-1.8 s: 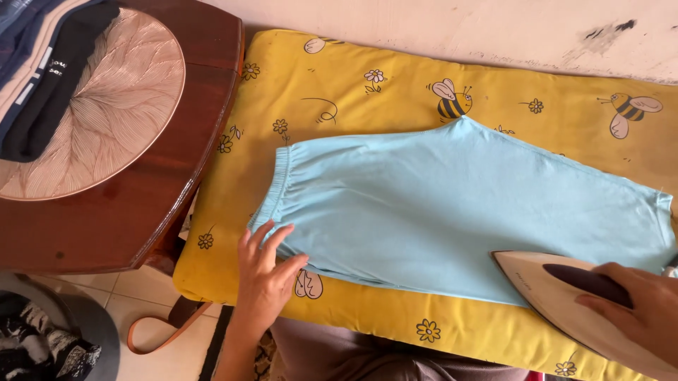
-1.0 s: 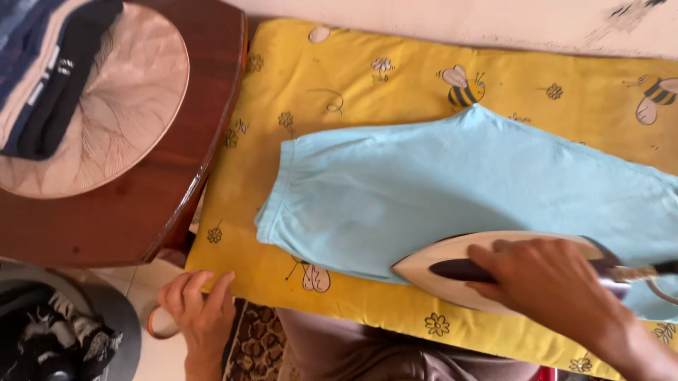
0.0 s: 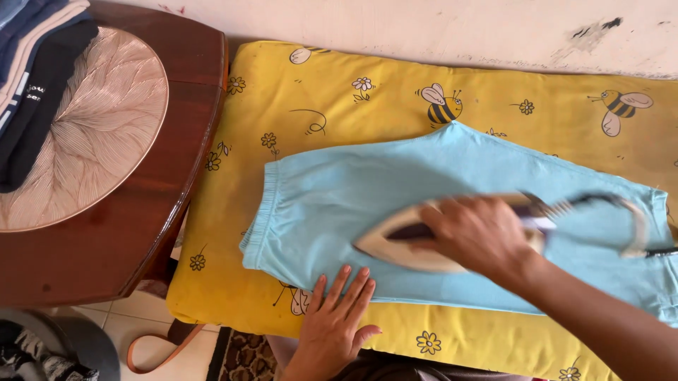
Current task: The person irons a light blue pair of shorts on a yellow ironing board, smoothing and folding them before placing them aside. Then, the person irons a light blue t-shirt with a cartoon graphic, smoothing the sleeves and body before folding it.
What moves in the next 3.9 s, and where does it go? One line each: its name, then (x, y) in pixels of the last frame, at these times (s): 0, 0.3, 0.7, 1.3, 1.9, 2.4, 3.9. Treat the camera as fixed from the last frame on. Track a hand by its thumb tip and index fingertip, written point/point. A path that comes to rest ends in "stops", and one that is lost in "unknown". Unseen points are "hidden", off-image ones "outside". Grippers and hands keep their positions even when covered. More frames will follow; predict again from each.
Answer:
cream and purple clothes iron: (450, 235) (379, 151) (535, 283) (524, 147) (632, 245) (649, 266) (635, 269)
left hand: (383, 329)/(372, 282) (382, 327)/(372, 283) (406, 275)/(381, 266) (427, 179)/(413, 144) (489, 168)/(473, 132) (487, 171)/(473, 135) (330, 241)/(324, 197)
right hand: (411, 242)/(437, 219) (339, 155)/(363, 130) (482, 277)/(516, 263) (479, 137)/(510, 119) (587, 216)/(622, 208) (599, 253)/(630, 231) (580, 256)/(620, 244)

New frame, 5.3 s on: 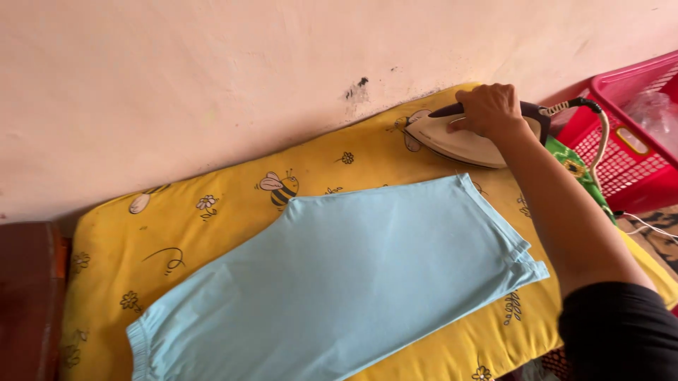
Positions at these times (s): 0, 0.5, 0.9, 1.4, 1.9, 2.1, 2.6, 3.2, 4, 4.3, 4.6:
cream and purple clothes iron: (480, 134) (480, 134) (480, 134) (480, 134) (480, 134) (480, 134) (480, 134) (392, 232) (350, 304) (397, 294) (245, 265)
light blue shorts: (334, 284) (328, 308) (323, 333) (348, 295) (335, 301) (334, 304) (324, 314) stops
right hand: (447, 131)/(462, 101) (432, 309)/(412, 285) (589, 206)/(584, 195) (453, 205)/(459, 189) (496, 242)/(523, 240) (502, 236)/(526, 235) (475, 159)/(479, 134) (356, 250)/(367, 215) (313, 329)/(321, 298) (353, 302)/(374, 272) (207, 278)/(218, 253)

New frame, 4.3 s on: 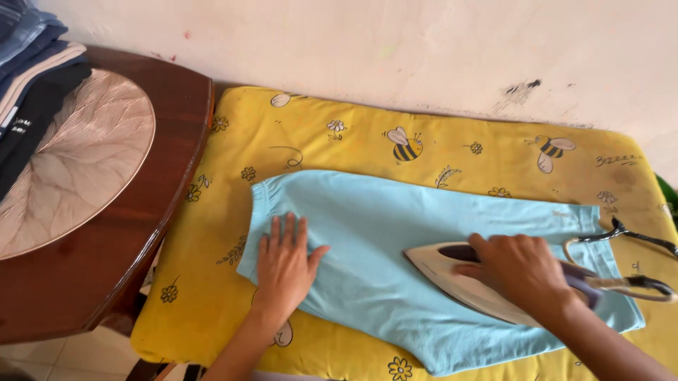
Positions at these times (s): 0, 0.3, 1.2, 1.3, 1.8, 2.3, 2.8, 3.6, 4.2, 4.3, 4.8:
cream and purple clothes iron: (498, 280) (362, 193) (394, 281) (350, 257) (487, 328) (336, 275) (454, 338) (531, 327) (493, 209) (515, 259) (609, 227)
left hand: (330, 248)/(308, 219) (321, 254)/(301, 221) (277, 294)/(290, 293) (286, 294)/(292, 290) (277, 292)/(286, 298) (273, 297)/(272, 296) (236, 276)/(225, 260) (344, 220)/(326, 191) (340, 224)/(321, 194) stops
right hand: (453, 268)/(484, 252) (327, 188)/(344, 172) (376, 258)/(344, 245) (325, 232)/(307, 223) (466, 319)/(434, 291) (299, 265)/(280, 244) (438, 334)/(395, 308) (495, 324)/(510, 301) (468, 202)/(486, 181) (492, 255)/(509, 233) (571, 198)/(610, 199)

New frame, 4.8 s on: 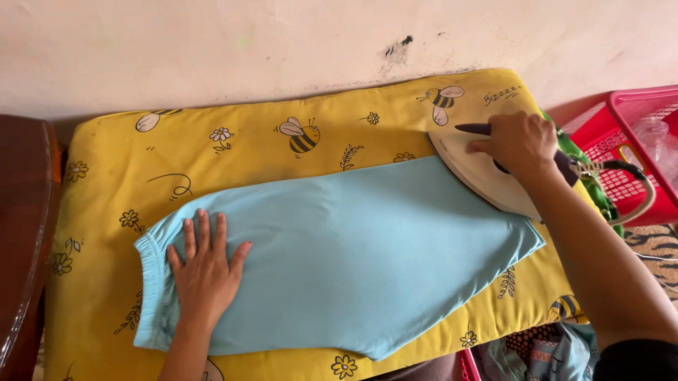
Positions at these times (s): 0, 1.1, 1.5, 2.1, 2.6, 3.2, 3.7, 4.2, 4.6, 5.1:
cream and purple clothes iron: (503, 169) (472, 276) (534, 251) (344, 178) (476, 261) (501, 122) (506, 125) stops
light blue shorts: (339, 257) (339, 257) (339, 257) (339, 257) (339, 257) (339, 257) (351, 260) (313, 276) (307, 274) (300, 276)
left hand: (247, 245)/(219, 215) (384, 350)/(380, 355) (373, 357)/(368, 358) (354, 360)/(358, 366) (360, 352)/(362, 361) (319, 344)/(317, 344) (178, 319)/(126, 308) (309, 227)/(314, 215) (339, 236)/(304, 198) (325, 264)/(283, 208)
right hand: (464, 152)/(497, 144) (450, 309)/(460, 284) (505, 259)/(523, 247) (309, 188)/(327, 163) (441, 260)/(459, 242) (471, 111)/(487, 76) (507, 227)/(533, 221) (396, 241)/(396, 243) (367, 258)/(358, 252) (322, 217)/(304, 189)

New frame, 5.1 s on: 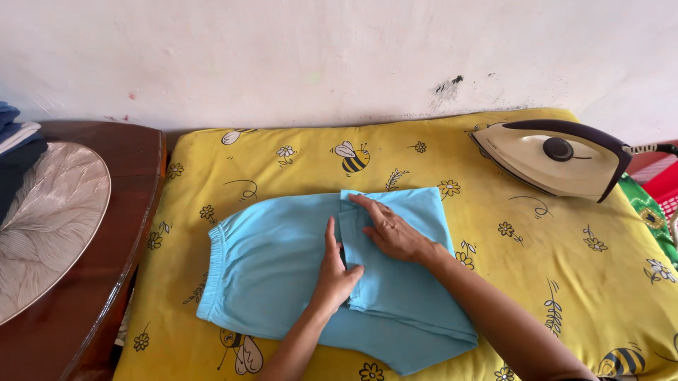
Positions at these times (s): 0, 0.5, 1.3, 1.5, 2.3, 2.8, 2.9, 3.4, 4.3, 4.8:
cream and purple clothes iron: (553, 159) (553, 159) (553, 159) (555, 161) (435, 222) (397, 205) (393, 204) (415, 247) (490, 212) (523, 187)
left hand: (364, 269)/(333, 215) (401, 230)/(383, 198) (400, 280)/(385, 241) (375, 228)/(367, 208) (352, 187)/(342, 205) (341, 187)/(334, 186) (369, 234)/(361, 234) (343, 317)/(354, 316) (472, 356)/(467, 328) (469, 339)/(472, 330)
right hand: (366, 228)/(353, 201) (402, 225)/(415, 194) (549, 176)/(579, 137) (544, 144)/(570, 133) (420, 201)/(443, 195) (373, 189)/(394, 179) (373, 191)/(394, 179) (393, 236)/(419, 221) (472, 184)/(503, 177) (461, 222)/(445, 207)

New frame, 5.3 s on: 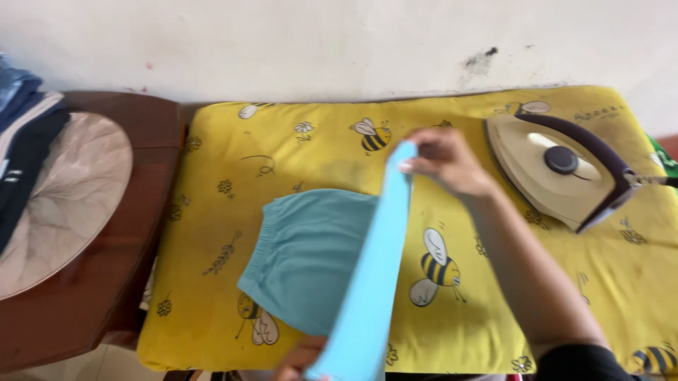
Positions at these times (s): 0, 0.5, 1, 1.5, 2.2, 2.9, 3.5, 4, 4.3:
cream and purple clothes iron: (556, 169) (556, 169) (556, 169) (556, 169) (556, 169) (556, 169) (459, 225) (461, 218) (420, 159)
light blue shorts: (339, 270) (317, 277) (312, 272) (314, 270) (408, 210) (405, 223) stops
left hand: (322, 369)/(322, 358) (236, 320)/(221, 305) (260, 237)/(249, 244) (294, 227)/(259, 198) (336, 207)/(366, 207) (409, 227)/(389, 190) (376, 216)/(360, 189) stops
right hand: (401, 165)/(398, 160) (291, 180)/(292, 170) (362, 196)/(370, 195) (368, 220)/(379, 202) (499, 267)/(461, 265) (472, 164)/(495, 131) (434, 199)/(461, 188) (430, 199)/(458, 190) (393, 143)/(419, 133)

